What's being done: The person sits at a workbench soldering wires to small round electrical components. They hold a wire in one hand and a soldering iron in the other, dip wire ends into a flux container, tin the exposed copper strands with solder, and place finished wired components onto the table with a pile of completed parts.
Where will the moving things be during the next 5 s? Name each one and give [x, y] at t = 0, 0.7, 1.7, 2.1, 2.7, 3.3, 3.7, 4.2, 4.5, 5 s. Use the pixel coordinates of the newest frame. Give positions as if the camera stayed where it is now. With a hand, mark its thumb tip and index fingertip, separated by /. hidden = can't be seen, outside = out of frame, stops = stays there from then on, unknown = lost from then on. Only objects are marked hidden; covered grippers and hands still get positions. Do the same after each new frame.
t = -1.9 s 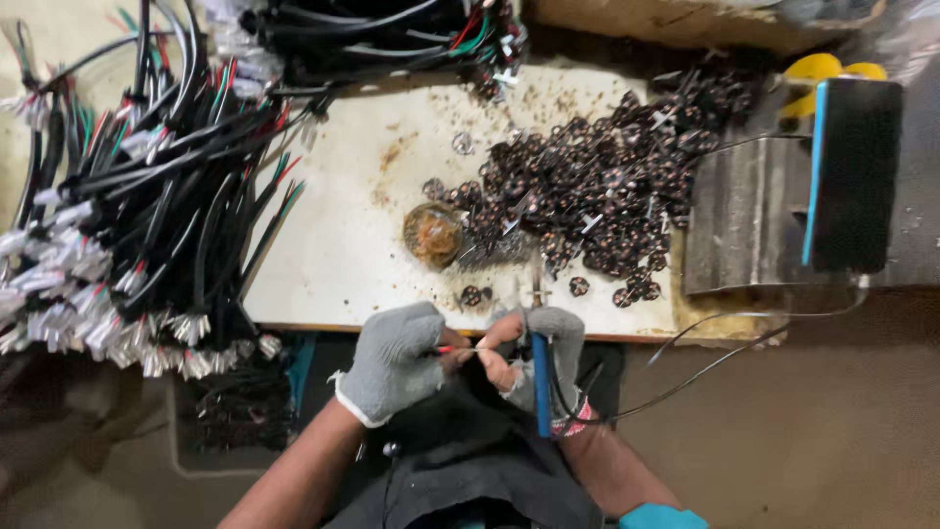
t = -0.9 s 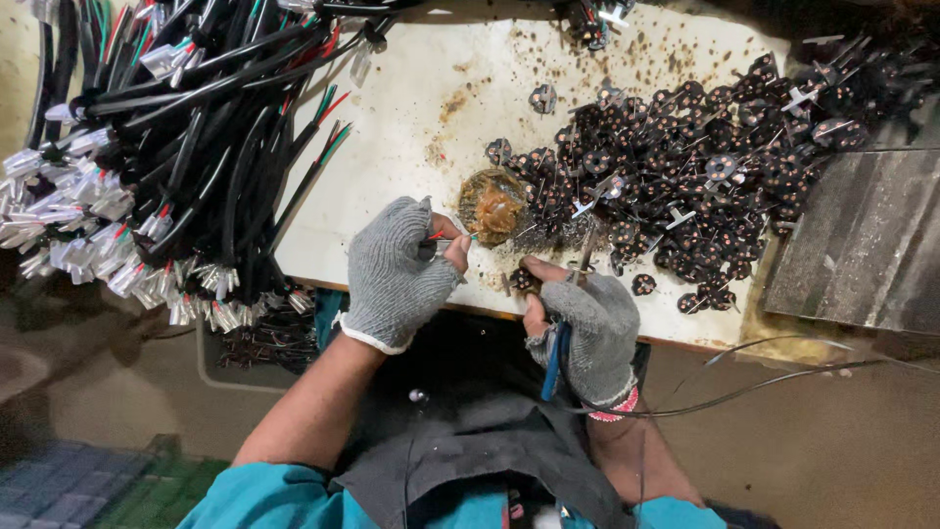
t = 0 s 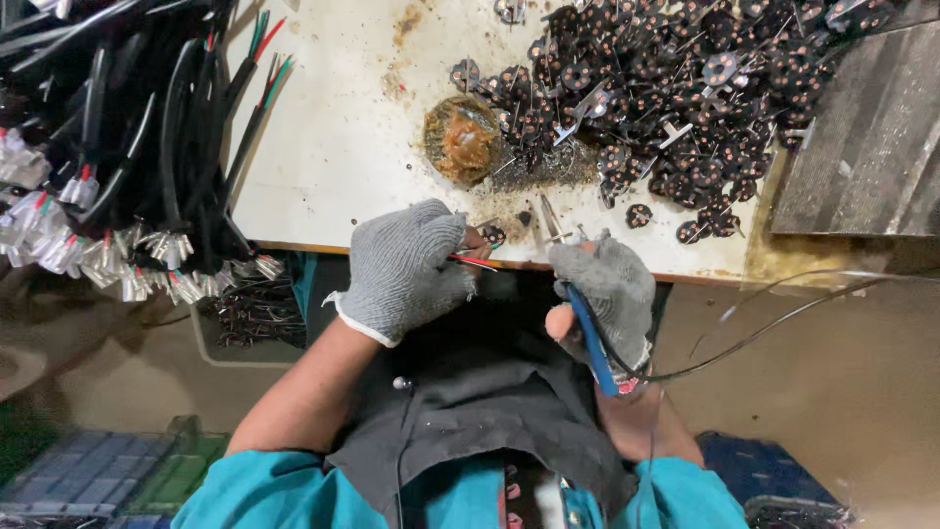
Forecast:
blue-handled soldering iron: [576, 298] [610, 251] [613, 268] [623, 321] [567, 298] [538, 254] [520, 228] [543, 166] [529, 145] [571, 76]
black cable with red and green wire ends: [458, 259] [498, 170] [548, 174] [537, 252] [496, 225] [456, 176] [434, 183] [440, 128] [433, 91] [400, 16]
small round black component: [491, 235] [491, 235] [491, 235] [491, 235] [491, 235] [491, 235] [491, 235] [491, 235] [491, 235] [469, 113]
left hand: [471, 268]/[474, 248] [502, 186]/[494, 155] [553, 183]/[548, 155] [545, 258]/[533, 242] [503, 233]/[494, 210] [465, 182]/[452, 159] [438, 192]/[435, 167] [439, 134]/[434, 111] [435, 102]/[427, 75] [414, 51]/outside
right hand: [533, 322]/[551, 261] [574, 243]/[567, 214] [592, 258]/[591, 250] [592, 313]/[587, 293] [550, 302]/[537, 279] [518, 248]/[509, 228] [496, 205]/[497, 182] [509, 145]/[509, 127] [495, 126]/[500, 108] [512, 74]/[540, 58]

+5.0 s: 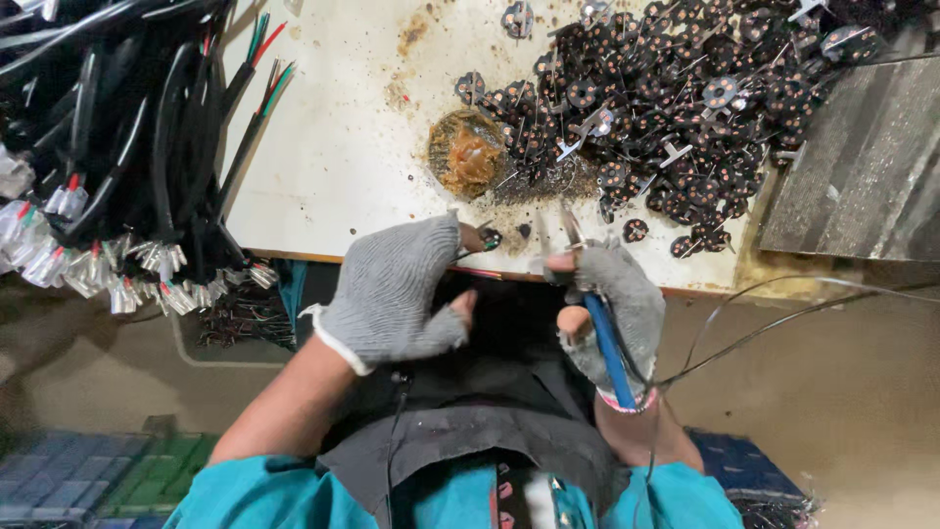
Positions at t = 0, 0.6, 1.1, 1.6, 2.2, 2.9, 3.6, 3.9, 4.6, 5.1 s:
blue-handled soldering iron: [595, 306] [575, 254] [553, 297] [607, 237] [512, 284] [508, 329] [514, 279] [509, 314] [520, 361] [503, 389]
black cable with red and green wire ends: [461, 267] [461, 238] [458, 287] [368, 172] [327, 216] [391, 326] [431, 251] [434, 285] [433, 290] [426, 320]
small round black component: [489, 238] [478, 209] [466, 241] [386, 126] [352, 170] [458, 293] [455, 246] [455, 269] [457, 275] [451, 302]
left hand: [472, 292]/[471, 248] [469, 251]/[462, 245] [466, 301]/[459, 293] [398, 174]/[376, 179] [360, 210]/[339, 212] [408, 356]/[405, 343] [436, 265]/[426, 248] [438, 297]/[429, 281] [440, 295]/[421, 290] [435, 331]/[419, 323]
right hand: [551, 313]/[567, 271] [506, 247]/[519, 225] [486, 288]/[495, 286] [531, 207]/[555, 202] [456, 255]/[471, 258] [429, 313]/[449, 294] [469, 258]/[479, 250] [472, 290]/[475, 284] [495, 351]/[491, 329] [485, 367]/[482, 359]

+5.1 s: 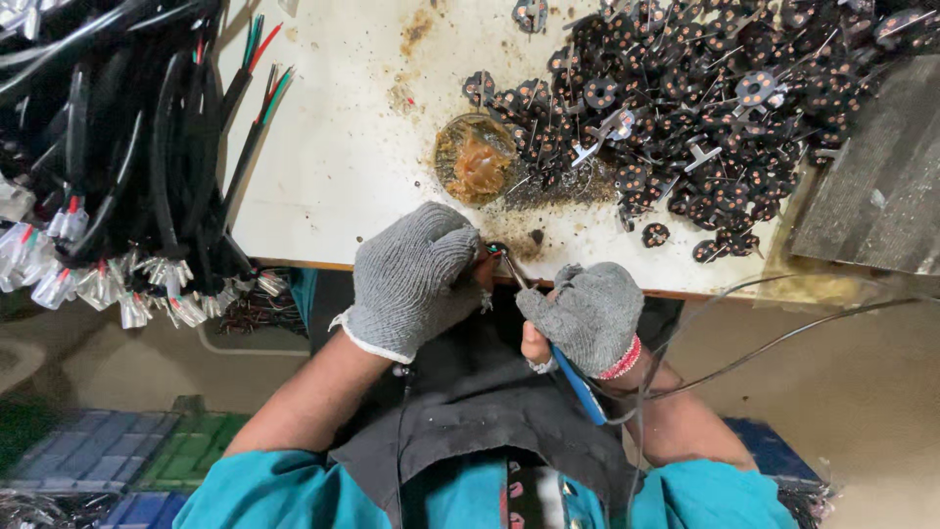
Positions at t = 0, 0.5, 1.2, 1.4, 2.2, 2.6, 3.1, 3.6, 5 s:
blue-handled soldering iron: [555, 341] [557, 345] [549, 347] [542, 356] [573, 387] [703, 330] [607, 323] [615, 291] [660, 328]
black cable with red and green wire ends: [480, 256] [479, 268] [475, 267] [471, 283] [469, 308] [488, 297] [500, 280] [510, 282] hidden
small round black component: [496, 248] [494, 261] [490, 262] [485, 276] [485, 301] [507, 290] [522, 273] [529, 276] hidden
small round black component: [655, 235] [655, 235] [655, 235] [655, 235] [655, 235] [644, 254] [552, 273] [560, 237] [570, 220]
left hand: [489, 269]/[473, 258] [483, 279]/[465, 269] [479, 283]/[463, 269] [480, 292]/[463, 284] [479, 309]/[464, 310] [498, 303]/[481, 299] [508, 281]/[495, 281] [513, 278]/[504, 283] unknown
right hand: [535, 318]/[531, 309] [538, 333]/[524, 312] [534, 337]/[526, 320] [516, 340]/[530, 346] [557, 396]/[553, 368] [667, 294]/[674, 293] [571, 299]/[566, 287] [574, 271]/[583, 260] [616, 300]/[622, 298]

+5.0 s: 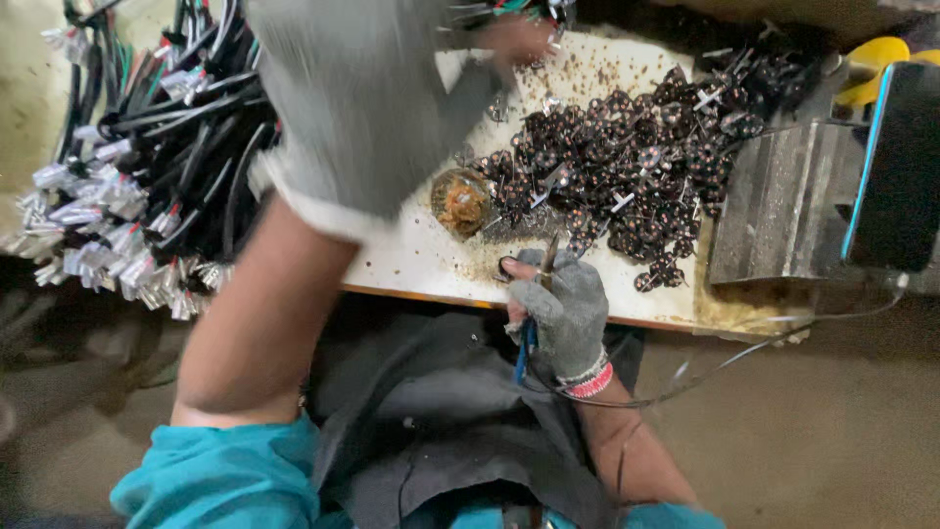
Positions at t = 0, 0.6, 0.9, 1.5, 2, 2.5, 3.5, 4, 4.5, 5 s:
blue-handled soldering iron: [536, 306] [544, 293] [543, 299] [542, 302] [551, 310] [551, 344] [588, 308] [579, 320] [703, 417] [666, 416]
small round black component: [505, 269] [516, 270] [511, 277] [507, 280] [518, 284] [520, 299] [544, 277] [538, 283] [541, 298] [541, 298]
black cable with two branches of colored wires: hidden hidden hidden hidden hidden hidden hidden [15, 54] [492, 292] [548, 322]
wired earbud: hidden [416, 423] [444, 435] hidden hidden hidden hidden hidden hidden hidden
left hand: [529, 85]/[531, 51] [407, 411]/[433, 387] [445, 416]/[456, 401] [374, 512]/[404, 467] outside outside [252, 8]/[208, 8] outside [497, 258]/[514, 273] [526, 284]/[565, 301]
right hand: [510, 290]/[509, 284] [521, 283]/[516, 274] [519, 289]/[516, 285] [521, 294]/[519, 284] [526, 301]/[527, 293] [531, 331]/[527, 324] [564, 290]/[561, 282] [558, 301]/[552, 292] [598, 387]/[605, 363] [590, 381]/[589, 362]

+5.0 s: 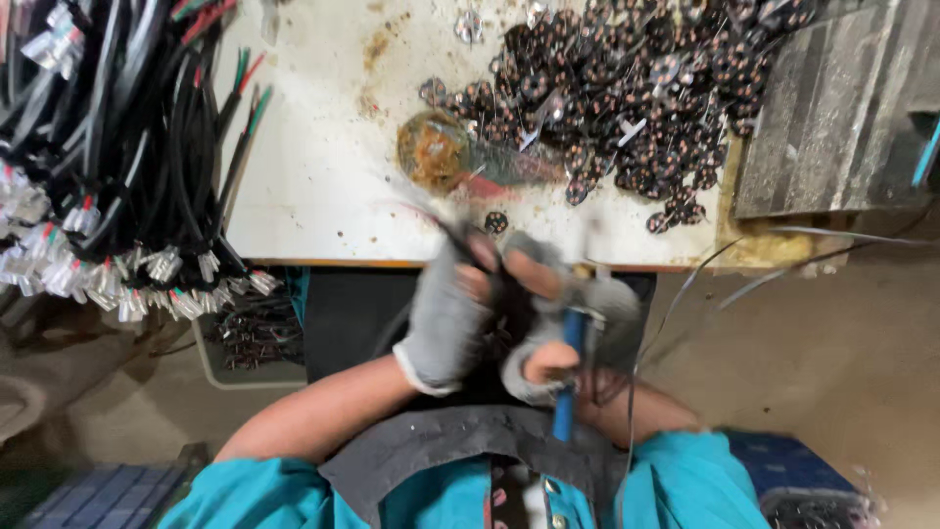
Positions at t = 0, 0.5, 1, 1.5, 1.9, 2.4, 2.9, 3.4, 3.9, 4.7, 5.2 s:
blue-handled soldering iron: [574, 326] [599, 328] [576, 331] [578, 344] [572, 318] [554, 325] [563, 318] [543, 322] [530, 320] [488, 303] [515, 338]
small round black component: [496, 222] [496, 222] [496, 222] [496, 222] [496, 222] [496, 222] [496, 222] [496, 222] [496, 222] [450, 262] [448, 286]
black cable with two branches of colored wires: [477, 262] [439, 332] [451, 312] [439, 314] [440, 304] [427, 315] [430, 320] [419, 316] [414, 326] [342, 251] [416, 291]
small round black component: hidden hidden [574, 209] [574, 209] [574, 209] [574, 209] [574, 209] [574, 209] [574, 209] [565, 239] [558, 262]
left hand: [455, 233]/[487, 244] [446, 352]/[434, 332] [475, 318]/[468, 316] [470, 320]/[469, 294] [469, 311]/[459, 301] [464, 322]/[449, 309] [456, 335]/[444, 324] [454, 321]/[441, 317] [434, 318]/[427, 308] [382, 247]/[365, 245] [437, 288]/[423, 279]
right hand: [516, 304]/[516, 290] [521, 315]/[516, 301] [504, 319]/[497, 310] [512, 339]/[514, 336] [499, 321]/[509, 308] [477, 310]/[486, 311] [483, 314]/[489, 309] [468, 311]/[477, 320] [460, 308]/[466, 304] [458, 277]/[470, 288] [484, 353]/[499, 303]

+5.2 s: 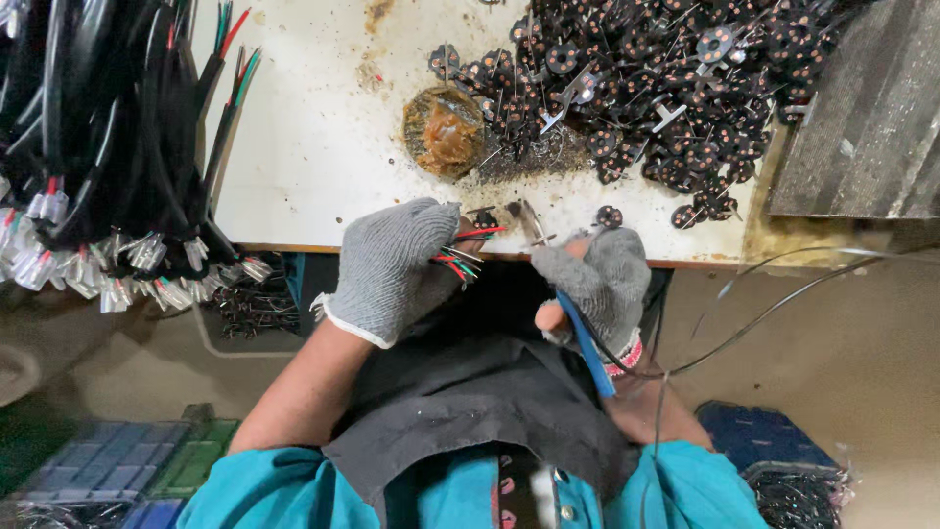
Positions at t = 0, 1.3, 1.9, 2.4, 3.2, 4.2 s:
blue-handled soldering iron: [567, 301] [552, 315] [565, 325] [551, 325] [600, 315] [563, 273]
black cable with two branches of colored wires: [448, 245] [467, 253] [468, 255] [470, 260] stops
left hand: [473, 243]/[457, 232] [486, 262]/[469, 236] [484, 264]/[469, 239] [481, 279]/[471, 246] [486, 271]/[471, 245] [481, 280]/[466, 251]
right hand: [533, 317]/[547, 261] [524, 287]/[545, 314] [534, 312]/[530, 289] [524, 301]/[539, 317] [554, 325]/[554, 296] [490, 264]/[511, 264]

